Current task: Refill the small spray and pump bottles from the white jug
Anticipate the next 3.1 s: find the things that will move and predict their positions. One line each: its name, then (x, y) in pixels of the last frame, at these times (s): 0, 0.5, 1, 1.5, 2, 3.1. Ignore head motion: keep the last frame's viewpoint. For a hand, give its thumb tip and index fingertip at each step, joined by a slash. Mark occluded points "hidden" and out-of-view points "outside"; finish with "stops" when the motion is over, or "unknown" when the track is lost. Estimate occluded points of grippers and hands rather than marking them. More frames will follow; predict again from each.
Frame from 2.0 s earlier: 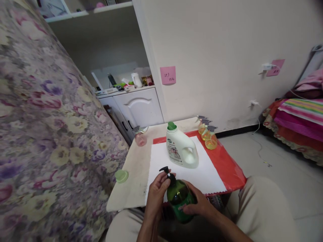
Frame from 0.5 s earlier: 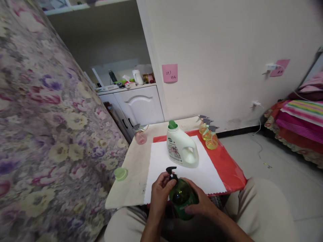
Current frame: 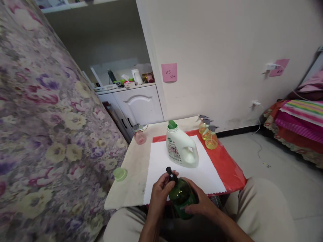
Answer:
dark green pump bottle: (182, 198) (182, 197) (184, 195) (185, 200) (185, 198) (206, 170)
black pump head: (171, 173) (170, 173) (169, 173) (173, 174) (175, 174) (209, 155)
left hand: (175, 182)/(174, 173) (175, 179)/(173, 172) (177, 178)/(173, 172) (181, 181)/(180, 174) (183, 182)/(181, 175) (170, 173)/(166, 168)
right hand: (188, 214)/(181, 180) (185, 214)/(181, 178) (184, 214)/(183, 176) (188, 219)/(182, 179) (188, 218)/(183, 178) (207, 180)/(210, 158)

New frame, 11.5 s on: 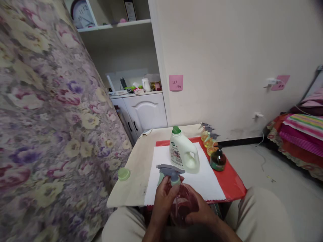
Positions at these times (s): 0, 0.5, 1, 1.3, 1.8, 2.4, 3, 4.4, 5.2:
pink translucent spray bottle: (183, 204) (178, 202) (177, 201) (178, 196) (179, 179) (174, 178) stops
grey and green trigger spray head: (171, 172) (163, 167) (150, 154) (140, 143) (150, 156) (157, 165) stops
white jug with green spout: (183, 151) (183, 151) (183, 151) (183, 151) (183, 151) (183, 151) (183, 151) (183, 150) (191, 154)
left hand: (178, 183)/(179, 177) (171, 176)/(172, 173) (159, 160)/(158, 155) (150, 147)/(151, 146) unknown
right hand: (189, 225)/(177, 185) (184, 222)/(175, 185) (181, 218)/(177, 183) (181, 212)/(179, 182) (178, 190)/(181, 170) (173, 188)/(178, 167) (175, 190)/(181, 168) (189, 153)/(191, 150) (196, 154)/(201, 152)

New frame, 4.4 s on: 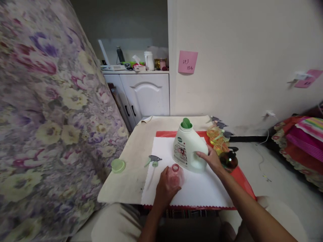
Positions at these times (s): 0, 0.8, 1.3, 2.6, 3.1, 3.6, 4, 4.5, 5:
pink translucent spray bottle: (176, 176) (176, 175) (175, 174) (176, 183) stops
white jug with green spout: (190, 148) (206, 156) (229, 183) (241, 191) (239, 188) (238, 185) (237, 183) (237, 181) (238, 180)
left hand: (178, 186)/(168, 167) (179, 187)/(168, 165) (178, 177)/(173, 162) (183, 173)/(184, 167) stops
right hand: (197, 153)/(198, 148) (212, 159)/(216, 155) (230, 178)/(229, 170) (236, 189)/(221, 164) unknown

